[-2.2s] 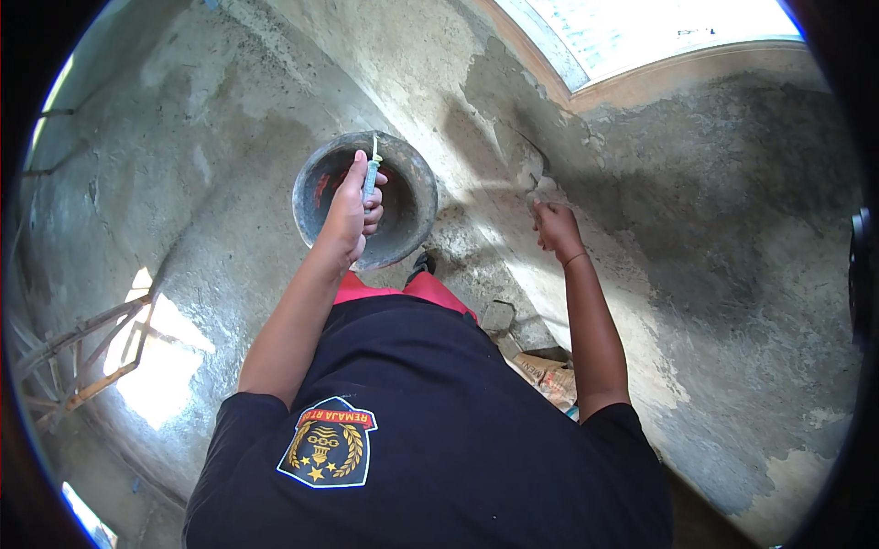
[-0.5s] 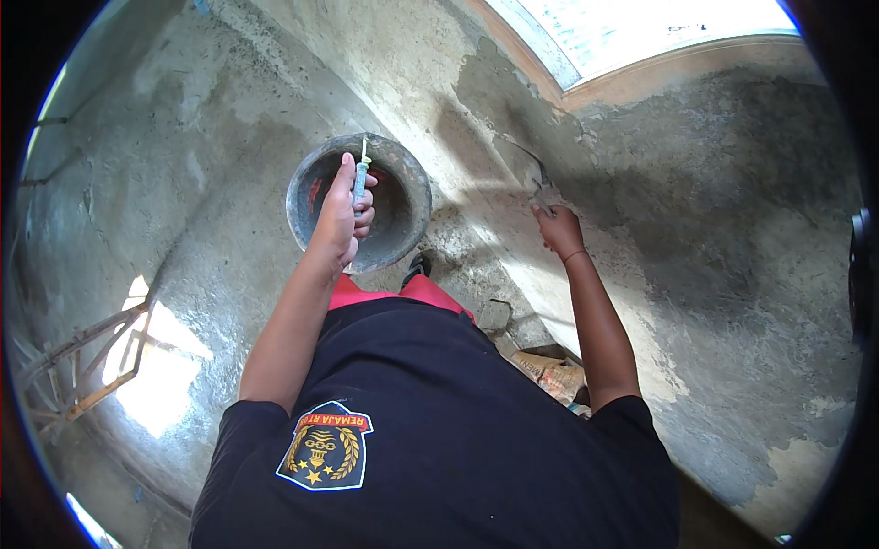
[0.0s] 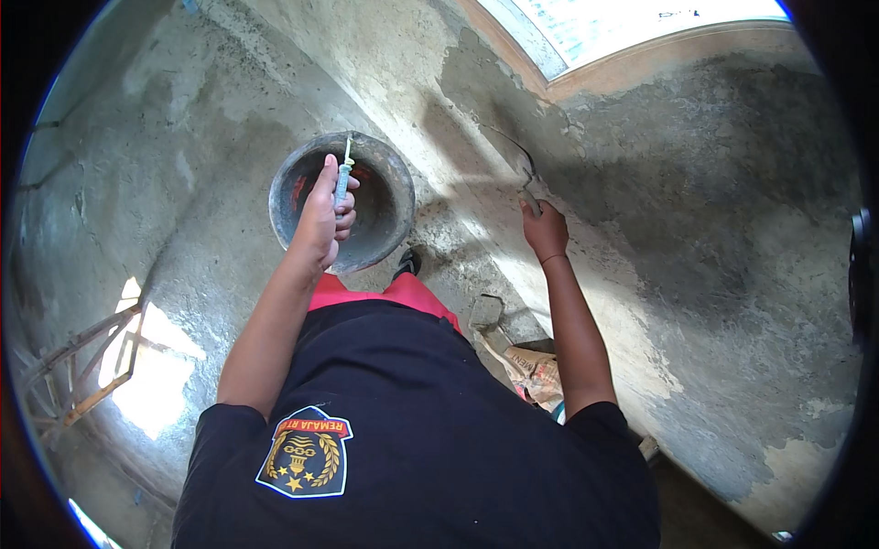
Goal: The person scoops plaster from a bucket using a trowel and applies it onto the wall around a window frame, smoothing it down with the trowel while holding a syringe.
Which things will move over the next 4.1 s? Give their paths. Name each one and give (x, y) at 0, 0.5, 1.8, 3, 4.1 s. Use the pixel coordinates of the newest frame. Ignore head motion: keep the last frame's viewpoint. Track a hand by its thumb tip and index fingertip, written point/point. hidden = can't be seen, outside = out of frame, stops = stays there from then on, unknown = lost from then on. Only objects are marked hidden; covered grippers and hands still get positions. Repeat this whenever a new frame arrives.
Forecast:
grey plaster bucket with rope handle: (363, 203) (372, 203) hidden (359, 188) (298, 144)
left hand: (327, 156)/(354, 185) (344, 145)/(367, 178) unknown
right hand: (522, 204)/(533, 207) (516, 212)/(523, 216) (518, 214)/(525, 218) (516, 212)/(524, 218) (358, 209)/(359, 208)

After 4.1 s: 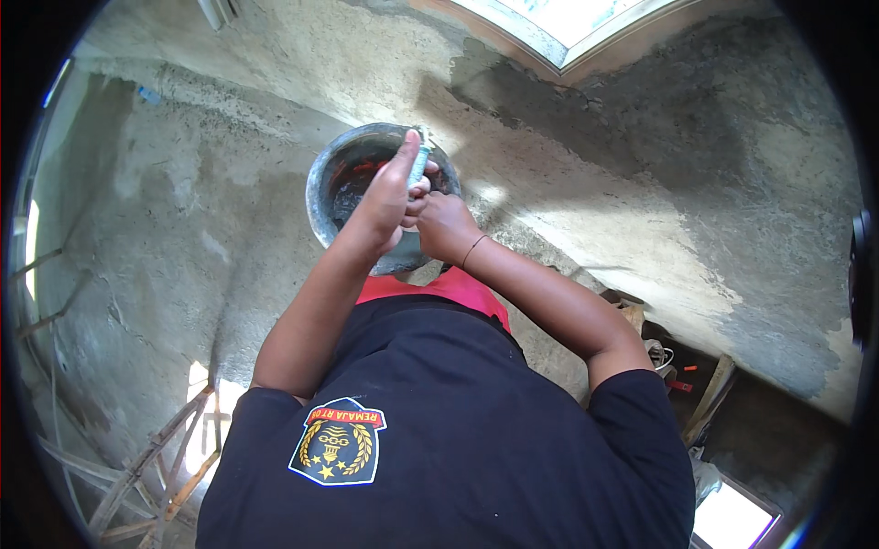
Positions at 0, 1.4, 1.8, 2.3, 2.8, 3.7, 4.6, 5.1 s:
grey plaster bucket with rope handle: (365, 189) (472, 187) (474, 185) (464, 191) (463, 193) (462, 197) stops
pointed metal trowel: hidden (515, 199) (539, 161) (538, 148) (539, 151) (543, 151) stops
left hand: (406, 130)/(435, 169) (418, 121)/(455, 152) (424, 131)/(457, 156) (411, 146)/(443, 166) unknown
right hand: (423, 230)/(423, 229) (558, 239)/(563, 221) (560, 218)/(566, 206) (550, 201)/(554, 193) (549, 207)/(548, 208) (556, 202)/(557, 204) (565, 196)/(566, 199) (565, 202)/(569, 200)

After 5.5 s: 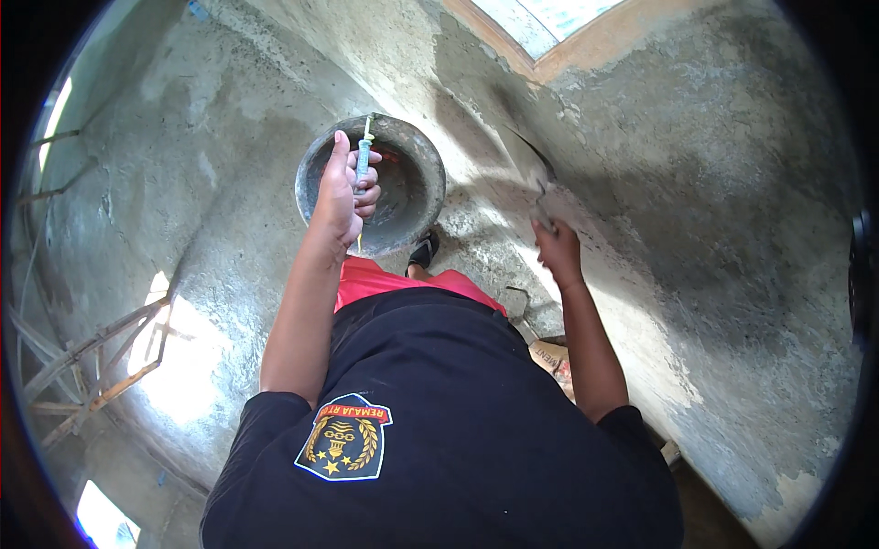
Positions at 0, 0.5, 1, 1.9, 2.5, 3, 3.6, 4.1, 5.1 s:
grey plaster bucket with rope handle: (386, 187) (366, 184) (367, 167) (354, 161) (376, 169) (356, 170) (352, 149) (351, 158) (345, 150)
pointed metal trowel: (533, 161) (392, 184) (355, 168) (338, 203) (363, 190) (335, 196) (372, 177) (417, 172) (433, 178)
left hand: (333, 130)/(376, 156) (320, 86)/(380, 131) (312, 62)/(374, 115) (275, 69)/(347, 107) (311, 72)/(379, 111) (280, 68)/(364, 108) (272, 72)/(349, 106) (278, 70)/(348, 104) (276, 56)/(352, 92)
right hand: (534, 224)/(539, 226) (452, 188)/(448, 178) (387, 175)/(390, 176) (396, 197)/(395, 188) (397, 186)/(398, 179) (388, 183)/(389, 176) (452, 190)/(442, 173) (482, 223)/(485, 201) (470, 230)/(485, 215)

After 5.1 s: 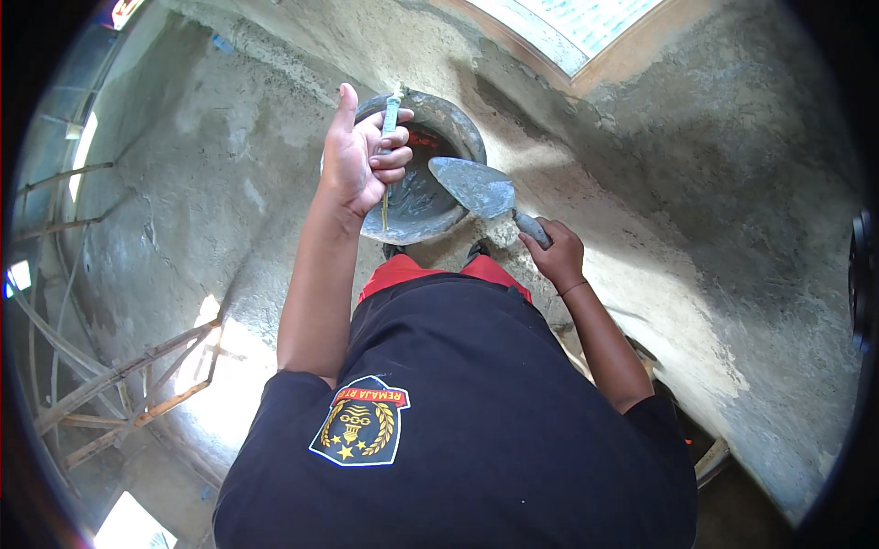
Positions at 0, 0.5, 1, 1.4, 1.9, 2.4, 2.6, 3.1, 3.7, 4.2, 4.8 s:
grey plaster bucket with rope handle: (411, 169) (410, 166) (424, 161) (445, 161) (451, 172) (443, 174) (443, 177) (447, 179) (442, 183) (442, 192) (442, 200)
pointed metal trowel: (483, 192) (483, 187) (509, 178) (550, 190) (569, 180) (574, 172) (571, 172) (567, 166) (571, 188) (574, 185) (569, 165)
left hand: (339, 86)/(409, 116) (344, 83)/(408, 112) (365, 89)/(420, 115) (392, 99)/(438, 126) (396, 110)/(437, 135) (382, 120)/(427, 139) (381, 122)/(426, 142) (387, 125)/(432, 145) (385, 131)/(429, 151) (386, 139)/(430, 161) (385, 145)/(430, 166)
right hand: (522, 237)/(534, 223) (523, 231)/(535, 218) (532, 230)/(543, 222) (557, 246)/(571, 238) (575, 237)/(582, 231) (583, 227)/(582, 229) (579, 224)/(579, 238) (577, 229)/(578, 241) (579, 241)/(581, 249) (580, 235)/(583, 249) (577, 219)/(582, 235)

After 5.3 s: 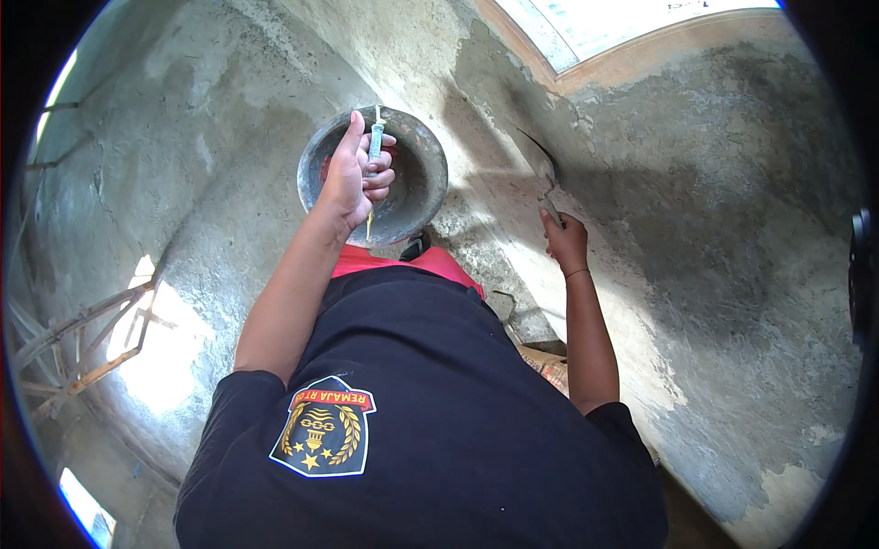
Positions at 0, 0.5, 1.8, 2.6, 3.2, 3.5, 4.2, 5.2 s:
pointed metal trowel: (541, 166) (535, 169) (538, 178) (539, 172) (530, 183) (522, 170) (522, 165) (529, 164)
right hand: (542, 214)/(545, 233) (539, 221)/(543, 243) (542, 226)/(542, 245) (539, 224)/(539, 240) (529, 235)/(526, 246) (528, 226)/(526, 234) (524, 218)/(526, 223) (528, 216)/(533, 222)

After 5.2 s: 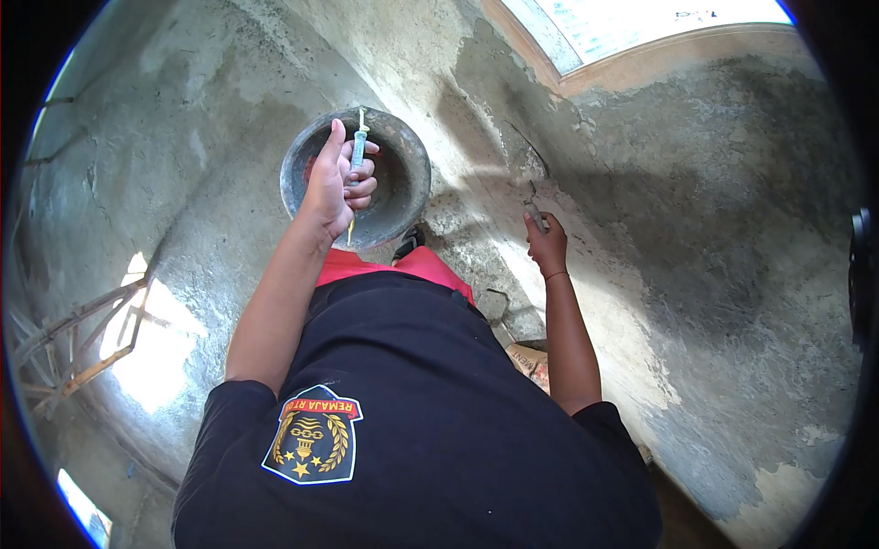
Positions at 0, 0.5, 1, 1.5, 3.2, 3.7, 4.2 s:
right hand: (526, 214)/(531, 220) (519, 212)/(524, 221) (525, 222)/(538, 221) (530, 236)/(540, 232) (540, 225)/(549, 219) (537, 232)/(546, 228) (530, 208)/(538, 206)

